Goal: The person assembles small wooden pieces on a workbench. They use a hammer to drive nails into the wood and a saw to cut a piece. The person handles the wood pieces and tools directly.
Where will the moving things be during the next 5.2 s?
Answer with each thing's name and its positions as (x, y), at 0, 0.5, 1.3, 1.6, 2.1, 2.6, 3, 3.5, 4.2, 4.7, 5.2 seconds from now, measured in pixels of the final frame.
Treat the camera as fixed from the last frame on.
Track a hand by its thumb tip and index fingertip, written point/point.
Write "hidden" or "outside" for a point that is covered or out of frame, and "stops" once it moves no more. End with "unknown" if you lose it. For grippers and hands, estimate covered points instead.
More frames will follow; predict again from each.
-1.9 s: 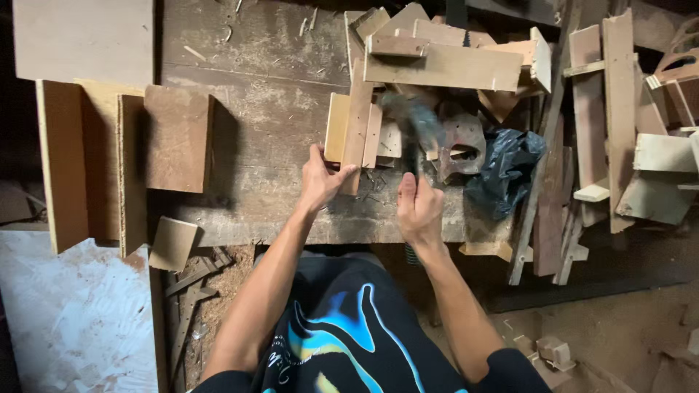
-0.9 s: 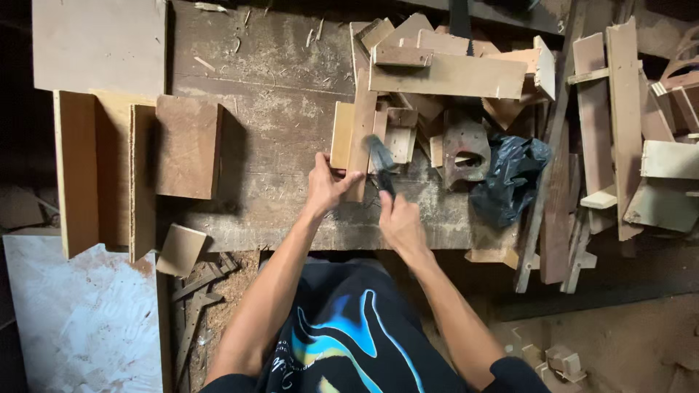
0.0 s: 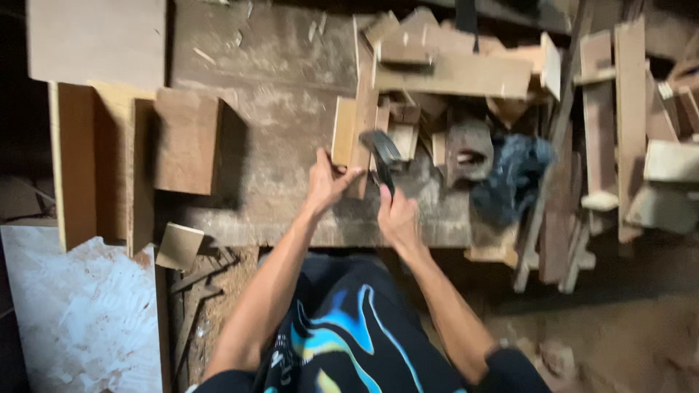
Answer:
claw hammer with black handle: (384, 175) (396, 180) (398, 180) (384, 178) (388, 182) (403, 182) (396, 190) (376, 192) (378, 223) (370, 211) (370, 211)
narrow wooden strip: (364, 129) (363, 136) (361, 134) (364, 133) (364, 132) (355, 144) (356, 147) (319, 153) (307, 136) (292, 132) (292, 132)
small wooden assembly with yellow base: (377, 127) (377, 127) (377, 127) (377, 127) (377, 127) (379, 144) stops
left hand: (361, 171)/(336, 160) (360, 174)/(335, 162) (358, 173)/(335, 162) (360, 173)/(335, 161) (359, 172)/(335, 161) (362, 182)/(334, 172) (359, 195)/(328, 179) (313, 201)/(312, 190) (308, 185)/(294, 170) (339, 183)/(330, 170) (423, 117)/(412, 48)
right hand: (384, 189)/(389, 201) (393, 192)/(399, 205) (401, 194)/(408, 203) (385, 193)/(394, 204) (388, 193)/(392, 203) (402, 196)/(399, 215) (396, 204)/(394, 223) (372, 206)/(378, 216) (383, 234)/(389, 221) (394, 201)/(399, 192) (434, 154)/(457, 147)

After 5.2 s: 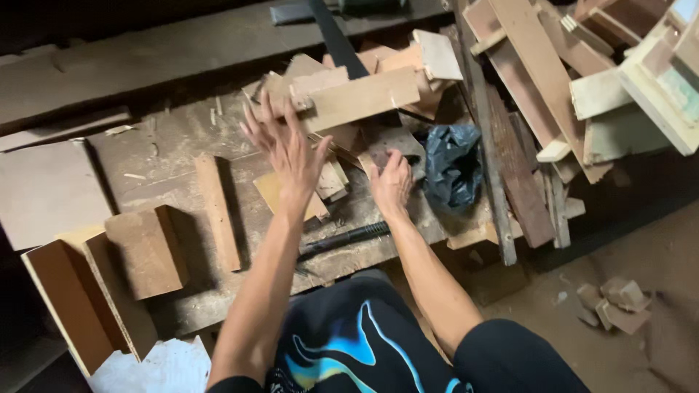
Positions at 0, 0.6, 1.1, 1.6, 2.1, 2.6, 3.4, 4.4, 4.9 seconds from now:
claw hammer with black handle: (336, 241) (336, 241) (336, 241) (336, 241) (336, 241) (327, 236) (329, 235) (217, 148) (181, 146)
hand saw: (380, 127) (381, 134) (388, 106) (447, 75) (428, 81) (351, 127) (275, 191) (219, 173) (216, 154)
wide plank with small block attached: (349, 100) (351, 107) (319, 67) (358, 86) (368, 95) stops
brown plywood panel: (303, 72) (303, 72) (340, 116) (297, 74) (327, 107) stops
left hand: (335, 142)/(283, 93) (326, 139)/(306, 72) (303, 138)/(263, 85) (335, 127)/(330, 73) (352, 94)/(335, 51) (301, 242)/(271, 227) (311, 253)/(321, 231) (209, 165)/(207, 153) (173, 155)/(170, 142)
right hand: (370, 165)/(389, 151) (369, 164)/(390, 148) (389, 166)/(403, 141) (433, 154)/(449, 131) (422, 164)/(418, 164) (378, 211)/(379, 217) (345, 261)/(343, 240) (282, 218)/(272, 193) (283, 207)/(283, 184)

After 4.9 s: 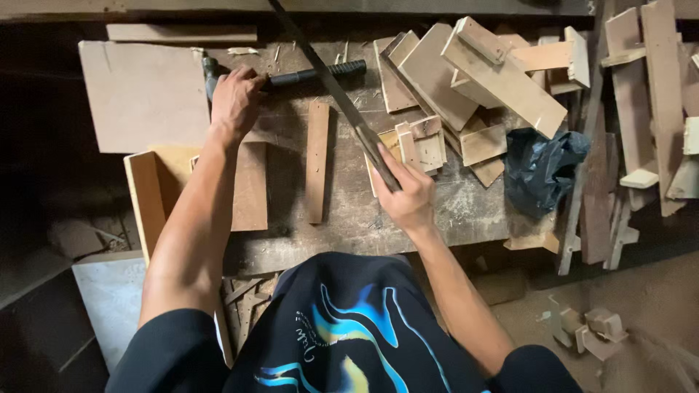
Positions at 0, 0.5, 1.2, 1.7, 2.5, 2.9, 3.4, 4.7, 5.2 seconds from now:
claw hammer with black handle: (282, 80) (261, 80) stops
hand saw: (339, 96) (428, 118) (443, 147) (425, 148) (419, 143) (417, 135) (401, 136) (383, 136) (366, 128)
narrow wooden strip: (317, 162) (317, 162) (340, 149) (340, 159) (358, 152) (366, 168) (330, 183) (319, 163) (314, 165)
small wooden assembly with yellow base: (406, 150) (406, 150) (406, 150) (406, 150) (406, 150) (383, 165) (330, 171) (328, 148) (328, 148)
left hand: (259, 86)/(260, 73) (325, 158)/(293, 138) (344, 179)/(324, 162) (351, 188)/(326, 174) (349, 143)/(314, 132) (362, 168)/(339, 158) (326, 191)/(325, 193) (343, 176)/(328, 175) (344, 150)/(338, 127)
right hand: (375, 169)/(382, 146) (432, 207)/(445, 192) (446, 236)/(458, 225) (444, 239)/(454, 224) (440, 238)/(449, 222) (436, 231)/(447, 217) (425, 222)/(436, 206) (404, 213)/(414, 200) (390, 205)/(394, 186)

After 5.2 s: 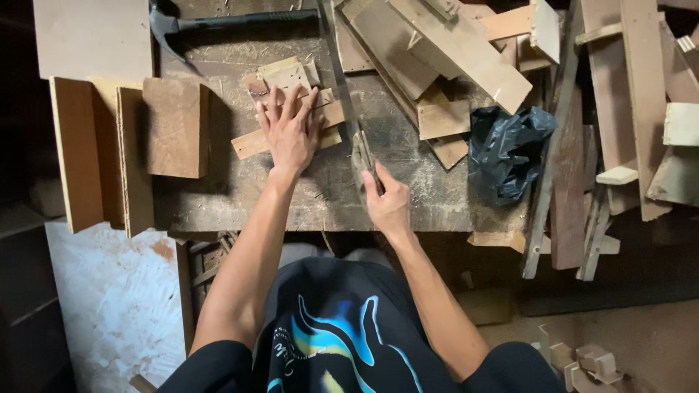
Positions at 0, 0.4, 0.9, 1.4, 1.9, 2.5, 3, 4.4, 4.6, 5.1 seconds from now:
hand saw: (342, 87) (328, 86) (341, 88) (342, 84) (337, 85) (342, 100) (339, 94) (340, 104) (337, 95) (340, 114)
right hand: (365, 173)/(372, 154) (358, 181)/(365, 158) (366, 180)/(363, 166) (361, 173)/(357, 187) (362, 176)/(359, 188) (367, 193)/(361, 200) (366, 187)/(361, 189) (361, 185)/(358, 187) (360, 188)/(359, 199) (361, 196)/(359, 192)

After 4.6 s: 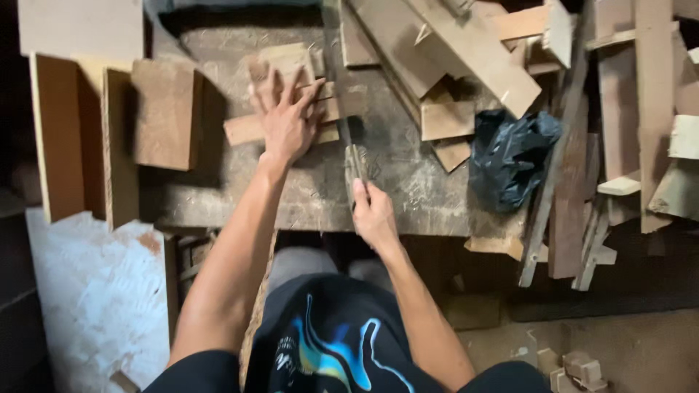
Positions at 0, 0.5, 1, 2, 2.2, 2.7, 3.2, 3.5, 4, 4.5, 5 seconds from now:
hand saw: (341, 93) (343, 113) (342, 89) (345, 107) (339, 95) (341, 102) (340, 86) (338, 91) (343, 103) (336, 92) (340, 109)
right hand: (360, 190)/(358, 200) (361, 198)/(359, 193) (362, 183)/(359, 191) (362, 197)/(358, 192) (360, 190)/(356, 192) (356, 178)/(351, 172) (360, 177)/(358, 190) (361, 179)/(359, 187) (362, 178)/(358, 180) (359, 185)/(357, 187) (357, 182)/(361, 168)

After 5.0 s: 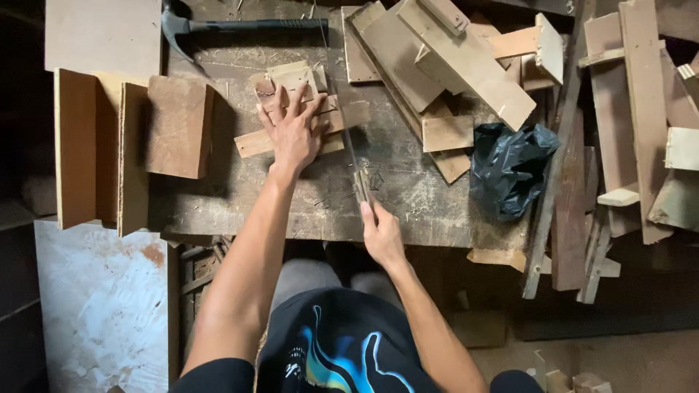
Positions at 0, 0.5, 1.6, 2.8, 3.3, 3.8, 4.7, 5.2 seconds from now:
hand saw: (343, 120) (345, 89) (343, 109) (344, 109) (364, 117) (351, 88) (375, 94) (339, 100)
left hand: (320, 119)/(321, 90) (324, 120)/(319, 93) (327, 121)/(323, 95) (326, 122)/(324, 94) (323, 122)/(320, 93) (325, 126)/(309, 94) (282, 123)/(260, 115) (329, 130)/(314, 93)
right hand: (360, 189)/(364, 176) (364, 184)/(363, 191) (364, 186)/(363, 186) (368, 194)/(366, 194) (388, 206)/(374, 217) (377, 174)/(368, 186) (393, 177)/(384, 191) (370, 179)/(371, 171)

